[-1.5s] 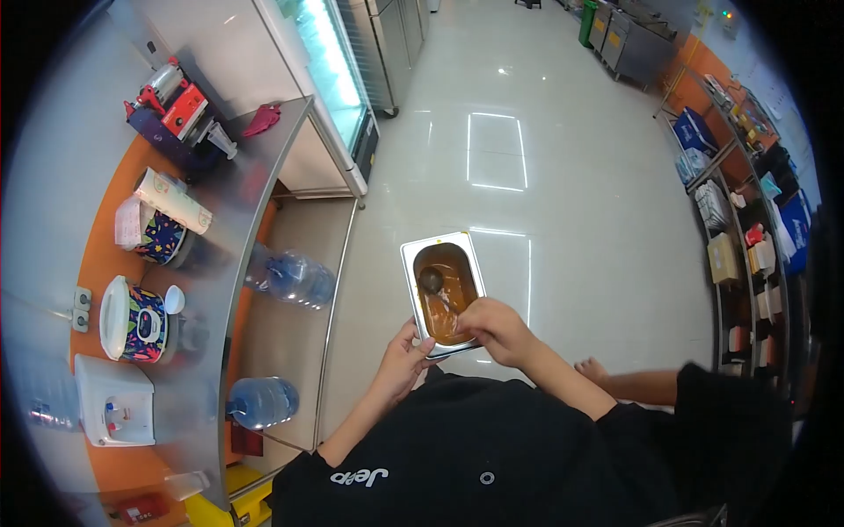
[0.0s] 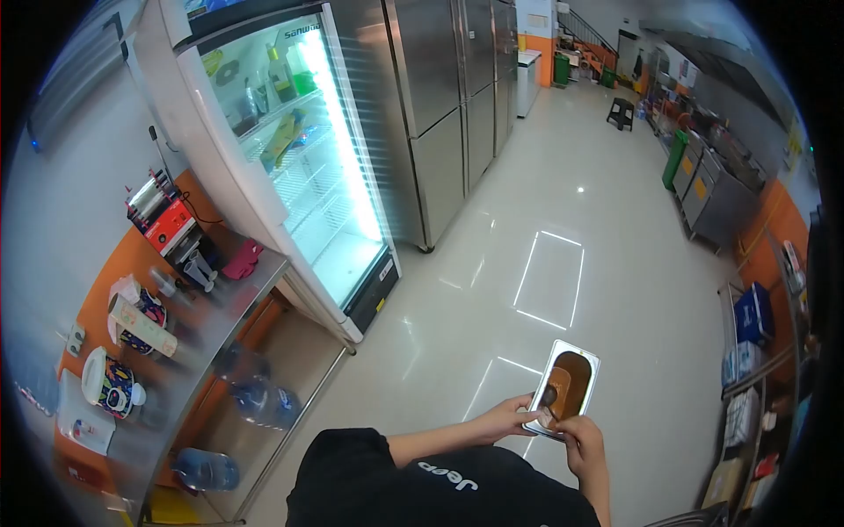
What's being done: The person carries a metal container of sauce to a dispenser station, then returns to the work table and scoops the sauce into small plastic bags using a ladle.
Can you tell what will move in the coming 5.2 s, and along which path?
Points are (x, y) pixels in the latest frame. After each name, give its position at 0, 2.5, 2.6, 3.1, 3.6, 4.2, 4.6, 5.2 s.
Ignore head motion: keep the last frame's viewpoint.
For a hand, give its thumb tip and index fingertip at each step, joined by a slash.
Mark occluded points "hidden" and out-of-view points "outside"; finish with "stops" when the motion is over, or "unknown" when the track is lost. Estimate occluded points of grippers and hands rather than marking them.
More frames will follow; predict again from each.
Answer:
steel sauce container: (563, 389) (692, 173) (688, 179) (695, 181) (692, 176) (705, 177) (736, 181) (749, 218)
black ladle: (554, 412) (673, 190) (674, 192) (688, 193) (689, 198) (701, 187) (728, 193) (748, 227)
left hand: (539, 408)/(549, 400) (699, 185)/(696, 183) (695, 191)/(692, 190) (696, 186)/(694, 187) (693, 180)/(692, 181) (698, 171)/(700, 176) (726, 172)/(728, 178) (744, 207)/(745, 215)
right hand: (566, 430)/(562, 429) (692, 175)/(688, 175) (691, 174)/(686, 175) (703, 174)/(701, 175) (706, 178)/(706, 177) (711, 166)/(713, 168) (736, 161)/(737, 164) (753, 193)/(753, 196)

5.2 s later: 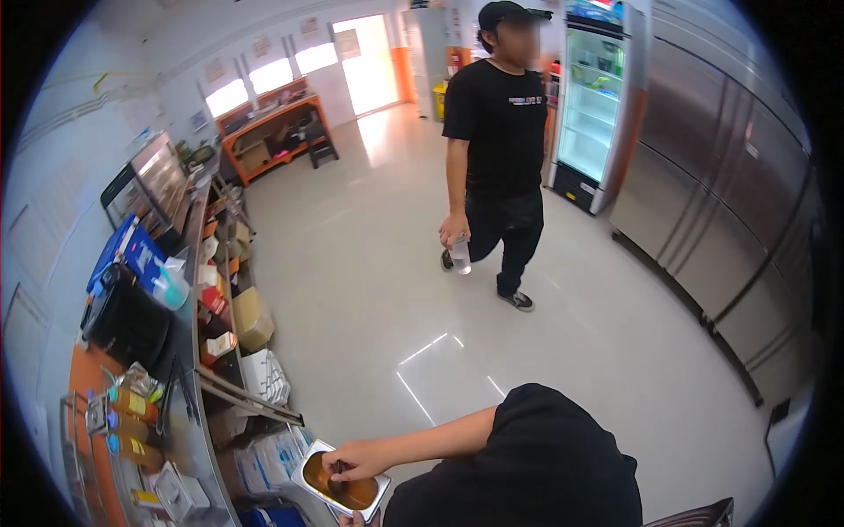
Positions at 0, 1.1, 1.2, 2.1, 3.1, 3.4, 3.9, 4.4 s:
steel sauce container: (339, 482) outside outside outside outside outside outside outside
black ladle: (338, 472) outside outside outside stops
square steel pan with lid: (178, 495) (178, 495) (178, 495) (179, 492) (163, 454) stops
left hand: (358, 511)/(351, 501) outside outside outside outside outside outside outside
right hand: (335, 478)/(335, 471) outside outside (171, 454)/(170, 454) (129, 405)/(130, 399) (170, 514)/(161, 513) (169, 500)/(155, 486) (176, 496)/(178, 495)

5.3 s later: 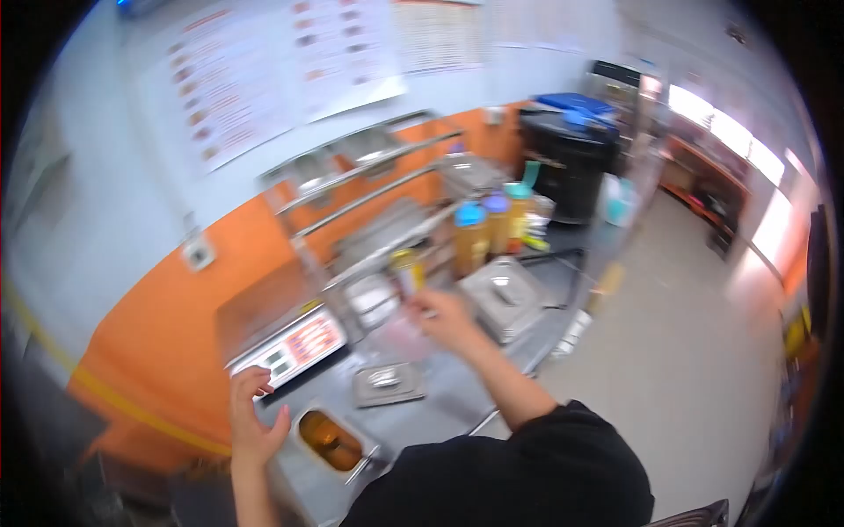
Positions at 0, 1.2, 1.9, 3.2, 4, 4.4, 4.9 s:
clear pack of plastic bags: (402, 336) (513, 337) (542, 316) (454, 363) stops
small clear zip bag: hidden hidden hidden (513, 363) (500, 381) outside (530, 522)
left hand: (284, 407)/(267, 376) (513, 354)/(530, 303) (540, 332)/(557, 281) (459, 360)/(435, 369) (491, 517)/(469, 508) outside (545, 519)/(541, 524)
right hand: (413, 313)/(413, 307) (525, 340)/(516, 331) (561, 309)/(554, 300) (501, 353)/(510, 355) (512, 367)/(491, 367) (526, 511)/(517, 525) (540, 521)/(539, 517)

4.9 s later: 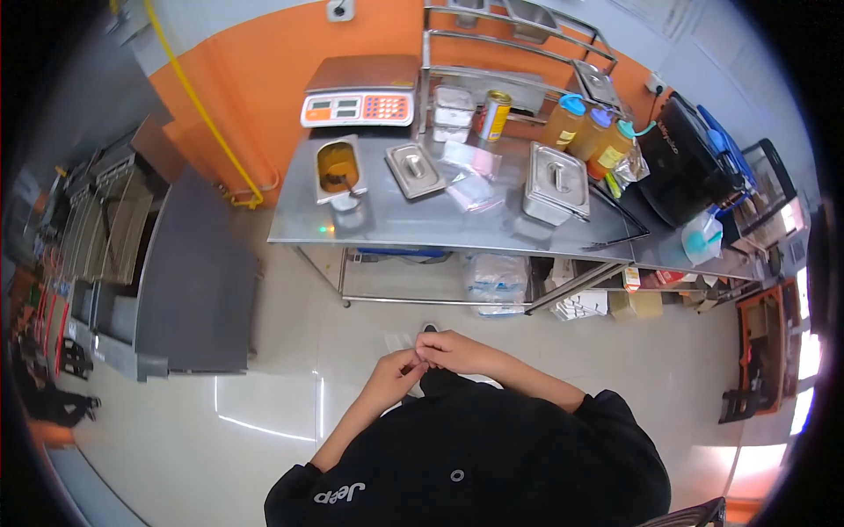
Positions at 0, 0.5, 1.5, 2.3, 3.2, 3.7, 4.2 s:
small clear zip bag: (411, 350) (404, 274) (368, 334) (351, 360) (275, 230) (287, 137) (303, 147)
left hand: (424, 364)/(417, 366) (413, 291)/(409, 295) (384, 346)/(370, 323) (335, 425)/(324, 408) (263, 229)/(257, 196) (292, 159)/(305, 142) (301, 158)/(322, 139)
right hand: (419, 354)/(422, 354) (414, 285)/(417, 287) (380, 334)/(383, 334) (350, 360)/(358, 367) (279, 228)/(293, 240) (293, 134)/(291, 121) (310, 164)/(309, 157)

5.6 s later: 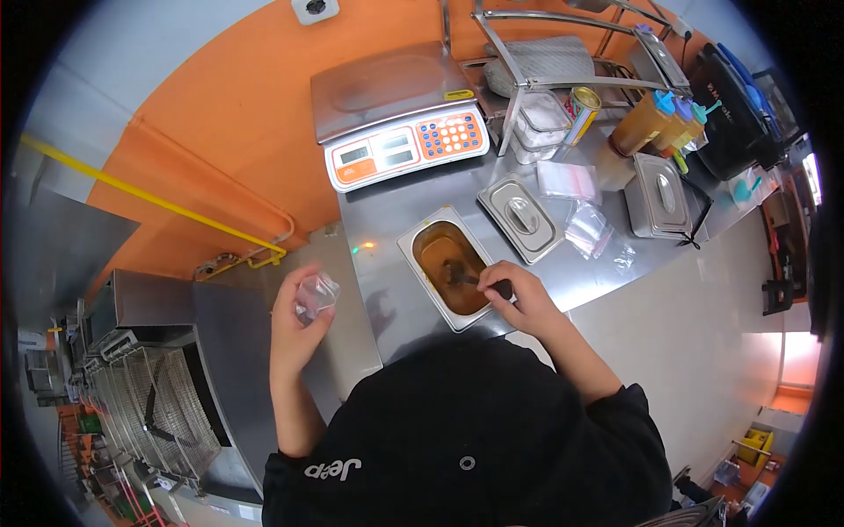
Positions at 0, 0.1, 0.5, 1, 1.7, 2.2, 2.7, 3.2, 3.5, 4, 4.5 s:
steel sauce container: (450, 266) (450, 266) (450, 266) (450, 266) (450, 266) (450, 266) (450, 266) (449, 270) (454, 279) (459, 292) (459, 292)
black ladle: (475, 281) (467, 271) (465, 265) (504, 282) (502, 278) (454, 286) (465, 277) (457, 287) (461, 289) (520, 281) (487, 292)
small clear zip bag: (315, 295) (314, 293) (304, 295) (282, 292) (304, 292) (313, 297) (318, 302) (370, 253) (367, 268) (345, 294) (345, 285)
left hand: (328, 309)/(319, 267) (332, 306)/(317, 268) (333, 300)/(306, 269) (300, 291)/(276, 256) (320, 295)/(304, 269) (327, 303)/(315, 271) (333, 310)/(324, 282) (382, 247)/(375, 230) (379, 267)/(372, 248) (361, 299)/(358, 275) (359, 289)/(357, 266)
right hand: (486, 297)/(482, 280) (483, 289)/(477, 276) (497, 288)/(486, 277) (540, 256)/(534, 249) (548, 280)/(546, 268) (477, 312)/(463, 306) (482, 303)/(470, 298) (474, 306)/(465, 297) (475, 307)/(468, 298) (544, 273)/(536, 265) (544, 273)/(538, 266)

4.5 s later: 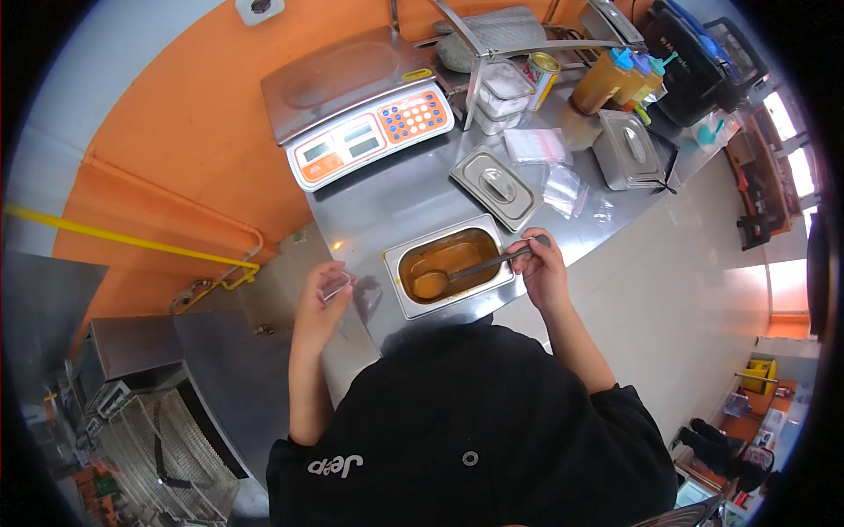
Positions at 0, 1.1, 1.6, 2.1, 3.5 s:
black ladle: (476, 267) (521, 237) (537, 216) (553, 227) (576, 269)
small clear zip bag: (334, 286) (403, 281) (426, 255) (430, 252) hidden
left hand: (349, 287)/(343, 264) (424, 288)/(415, 243) (464, 256)/(432, 200) (476, 256)/(427, 188) (521, 250)/(524, 188)
right hand: (535, 238)/(527, 232) (603, 220)/(591, 218) (650, 213)/(637, 204) (693, 247)/(678, 229) (604, 261)/(600, 245)

